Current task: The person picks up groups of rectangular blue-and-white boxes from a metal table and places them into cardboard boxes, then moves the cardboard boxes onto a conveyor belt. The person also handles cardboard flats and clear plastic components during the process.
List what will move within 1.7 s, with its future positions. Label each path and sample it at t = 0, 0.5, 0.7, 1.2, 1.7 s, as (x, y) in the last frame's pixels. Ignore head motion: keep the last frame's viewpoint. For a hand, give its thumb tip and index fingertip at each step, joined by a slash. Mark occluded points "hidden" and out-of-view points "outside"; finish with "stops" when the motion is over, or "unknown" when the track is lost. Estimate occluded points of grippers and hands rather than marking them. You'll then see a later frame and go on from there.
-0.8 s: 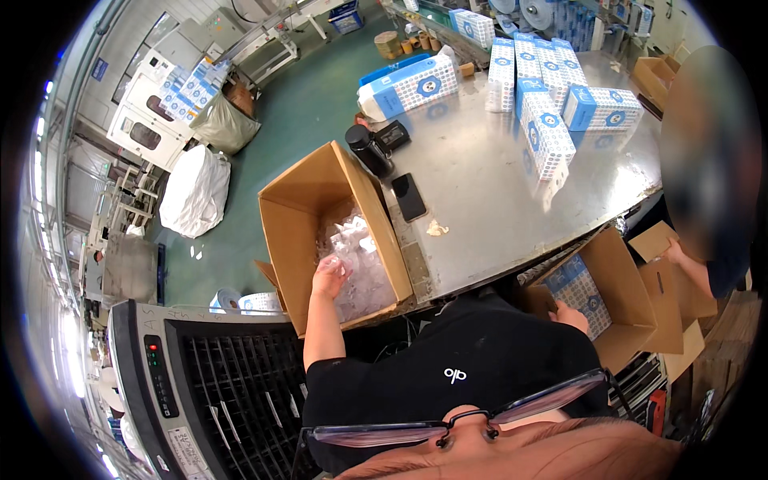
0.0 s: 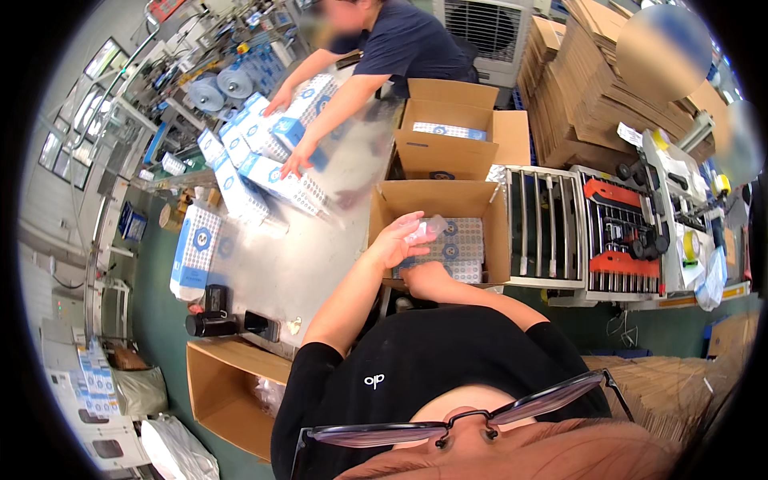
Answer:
blue-and-white rectangular box: (241, 193) (241, 193) (241, 193) (248, 198) (314, 194)
left hand: (416, 223)/(422, 215) (368, 249)/(363, 240) (286, 238)/(276, 235) (304, 229)/(291, 199) (274, 125)/(253, 123)
right hand: (413, 285)/(411, 281) (414, 286)/(412, 280) (412, 287)/(414, 283) (337, 225)/(352, 215) (348, 211)/(363, 197)

